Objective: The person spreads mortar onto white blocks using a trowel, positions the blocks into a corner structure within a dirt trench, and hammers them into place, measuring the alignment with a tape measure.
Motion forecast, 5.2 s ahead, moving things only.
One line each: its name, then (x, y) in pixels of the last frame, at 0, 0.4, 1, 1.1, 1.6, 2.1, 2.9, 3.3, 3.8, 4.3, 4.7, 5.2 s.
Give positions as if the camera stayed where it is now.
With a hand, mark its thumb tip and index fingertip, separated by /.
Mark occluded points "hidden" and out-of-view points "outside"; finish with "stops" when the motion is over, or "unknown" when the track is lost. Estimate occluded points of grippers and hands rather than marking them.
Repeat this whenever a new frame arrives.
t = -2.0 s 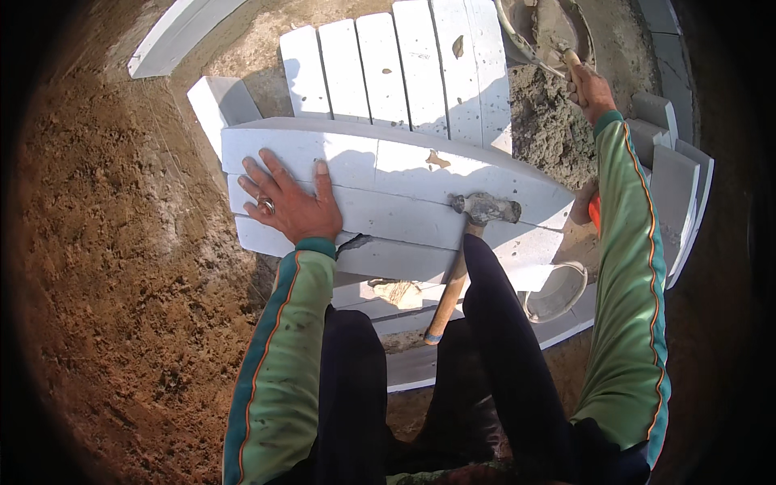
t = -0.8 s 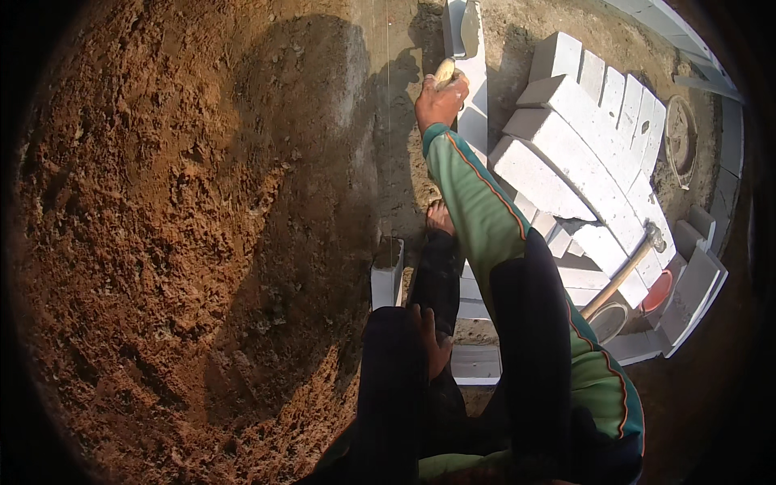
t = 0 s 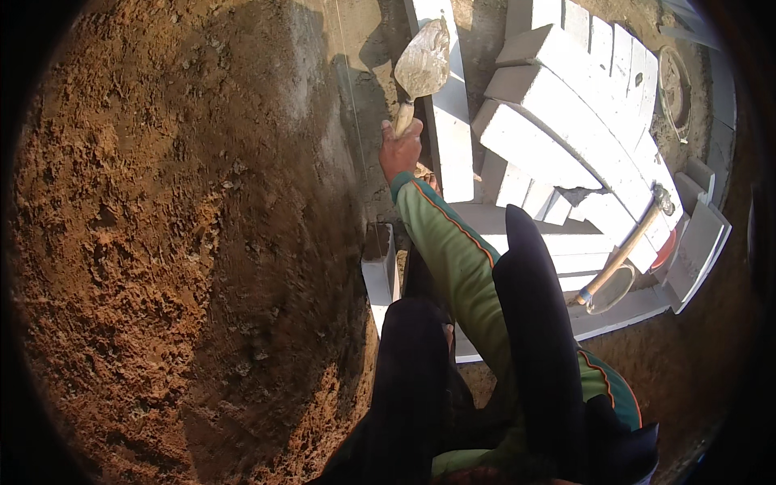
pointed trowel with wooden handle: (416, 80) (421, 72) (442, 180) (451, 181) (460, 168) (476, 238) (647, 110) (654, 99) (673, 103) (685, 129) (708, 219) (470, 211)
left hand: (444, 330)/(425, 302) (447, 331)/(422, 304) (440, 334)/(417, 307) (441, 334)/(419, 307) (446, 332)/(426, 307) (448, 329)/(426, 304) (601, 122)/(572, 86) (596, 123)/(570, 89) (595, 127)/(573, 94) (595, 122)/(570, 87) (601, 121)/(577, 86) (453, 356)/(431, 331)
right hand: (387, 121)/(407, 120) (386, 103)/(402, 108) (419, 223)/(431, 216) (431, 228)/(441, 225) (473, 210)/(457, 216) (481, 288)/(481, 278) (670, 145)/(672, 138) (674, 124)/(678, 115) (685, 127)/(688, 123) (692, 151)/(689, 153) (693, 268)/(695, 257) (477, 267)/(476, 261)

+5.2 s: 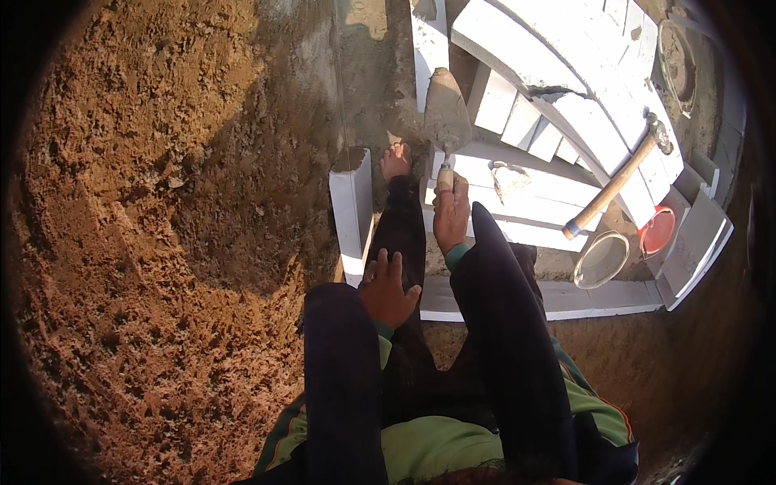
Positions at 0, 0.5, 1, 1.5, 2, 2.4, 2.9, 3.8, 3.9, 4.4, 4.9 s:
pointed trowel with wooden handle: (446, 133) (428, 107) (413, 163) (562, 195) (679, 229) (690, 123) (676, 83) stops
long white concrete block: (430, 42) (430, 42) (430, 42) (430, 42) (430, 42) (430, 42) (430, 42) (424, 43) (415, 44) outside outside
left hand: (414, 287)/(392, 254) (394, 306)/(379, 277) (393, 293)/(374, 270) (397, 280)/(381, 260) (390, 269)/(380, 253) (433, 282)/(408, 262) (442, 232)/(408, 205) (449, 109)/(409, 99) (443, 109)/(403, 99) unknown
right hand: (446, 180)/(446, 178) (397, 140)/(407, 146) (385, 194)/(401, 195) (505, 247)/(509, 234) (656, 255)/(666, 240) (705, 147)/(699, 138) (594, 139)/(605, 126) (575, 88)/(604, 70) (574, 90)/(602, 71) (558, 94)/(592, 70) (559, 96)/(597, 72)

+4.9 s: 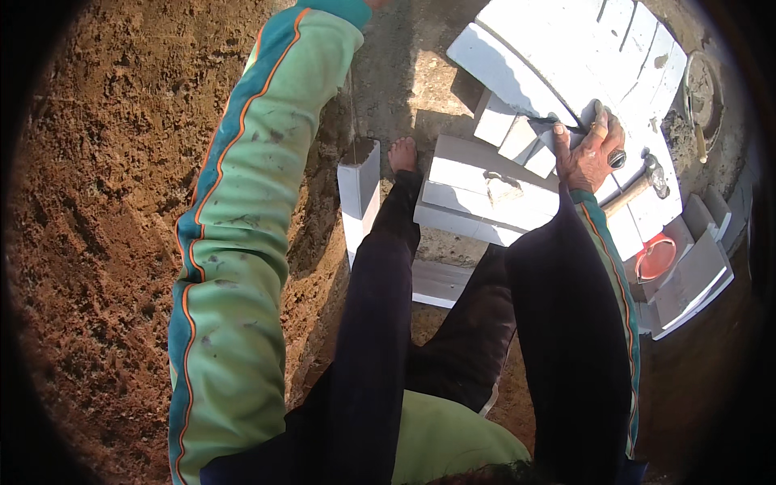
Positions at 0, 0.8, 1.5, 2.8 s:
long white concrete block: (350, 28) (270, 252) (212, 263) (327, 51)
left hand: outside (226, 386)/(70, 304) (192, 404)/(94, 374) outside
right hand: (552, 125)/(599, 105) (552, 122)/(591, 100) (367, 150)/(376, 132) (358, 156)/(364, 144)

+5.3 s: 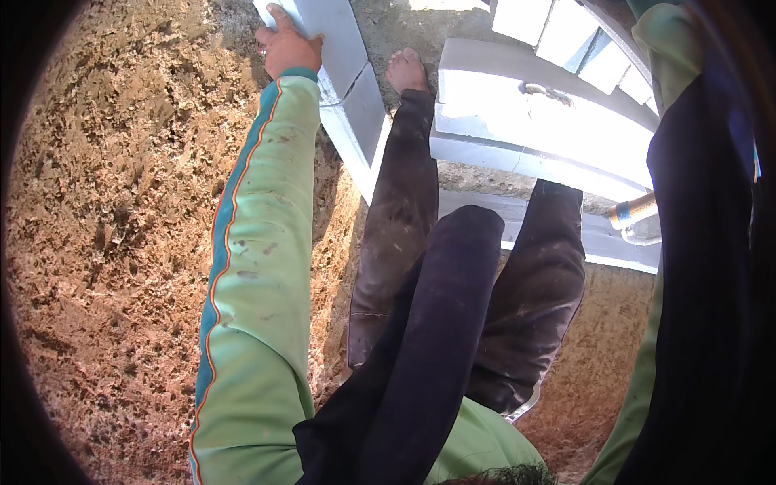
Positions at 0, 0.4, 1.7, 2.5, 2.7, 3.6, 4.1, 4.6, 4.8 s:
hammer with wooden handle and blue tape: (640, 209) (640, 209) (480, 93) outside outside (414, 57) (399, 53) outside outside
long white concrete block: (320, 30) (315, 7) outside outside outside (340, 64) (337, 55) outside outside
left hand: (322, 38)/(270, 8) (358, 89)/(300, 67) (350, 57)/(295, 32) (327, 35)/(291, 8) (327, 33)/(290, 7) (323, 25)/outside (318, 26)/(286, 1) (314, 30)/(286, 4) (328, 32)/(291, 9)

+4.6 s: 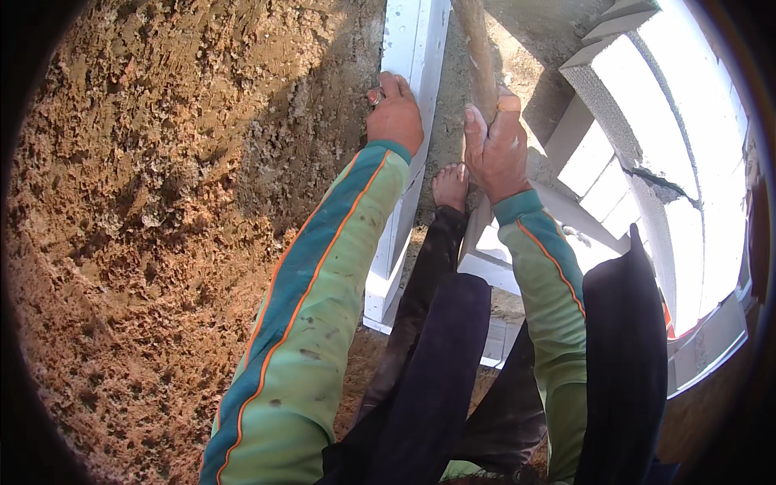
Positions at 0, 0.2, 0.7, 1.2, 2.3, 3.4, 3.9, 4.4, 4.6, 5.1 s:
hammer with wooden handle and blue tape: (483, 67) (449, 56) (431, 94) (493, 122) (468, 168) (437, 69) (472, 66) (503, 37) (473, 25) (483, 97)
long white concrete block: (412, 55) (412, 64) (409, 65) (409, 71) (413, 169) (409, 68) (409, 68) (414, 55) (408, 51) (406, 73)
right hand: (464, 108)/(483, 96) (463, 103)/(479, 95) (460, 151)/(476, 138) (487, 151)/(489, 151) (452, 170)/(451, 173) (451, 115)/(469, 107) (461, 77)/(465, 88) (481, 39)/(491, 48) (463, 32)/(469, 46) (456, 106)/(467, 113)

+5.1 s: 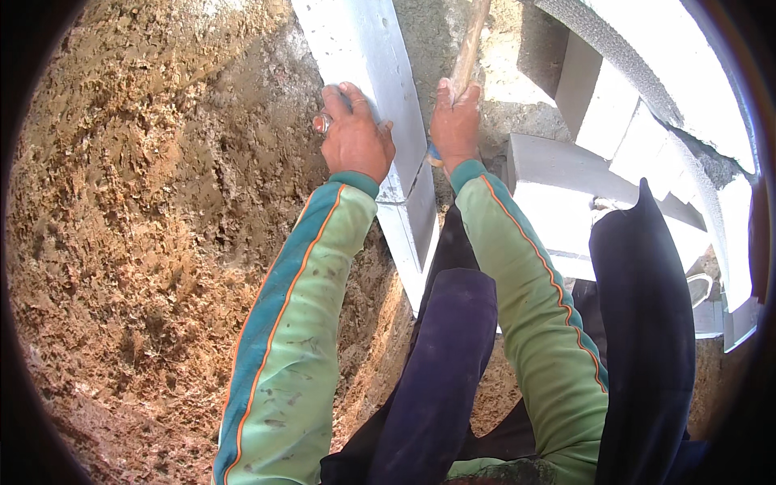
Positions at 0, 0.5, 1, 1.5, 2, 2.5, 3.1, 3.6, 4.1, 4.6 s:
hammer with wooden handle and blue tape: (466, 61) (448, 92) (469, 137) (454, 169) (472, 197) (444, 199) (452, 191) (460, 215) (578, 408) outside
long white concrete block: (361, 67) (371, 71) (390, 93) (399, 137) (399, 151) (403, 162) (403, 170) (400, 167) (263, 469) (263, 469)
left hand: (384, 125)/(343, 87) (382, 125)/(343, 87) (384, 120)/(343, 81) (377, 119)/(348, 82) (376, 118)/(345, 82) (386, 110)/(358, 79) (384, 109)/(357, 84) (374, 112)/(347, 89) (534, 313)/(509, 267) (509, 446)/(519, 423)
right hand: (436, 82)/(455, 84) (444, 119)/(458, 121) (444, 165)/(456, 161) (444, 192)/(459, 192) (446, 219)/(459, 218) (428, 225)/(438, 218) (442, 211)/(456, 211) (450, 240)/(457, 240) (554, 442)/(561, 426) outside

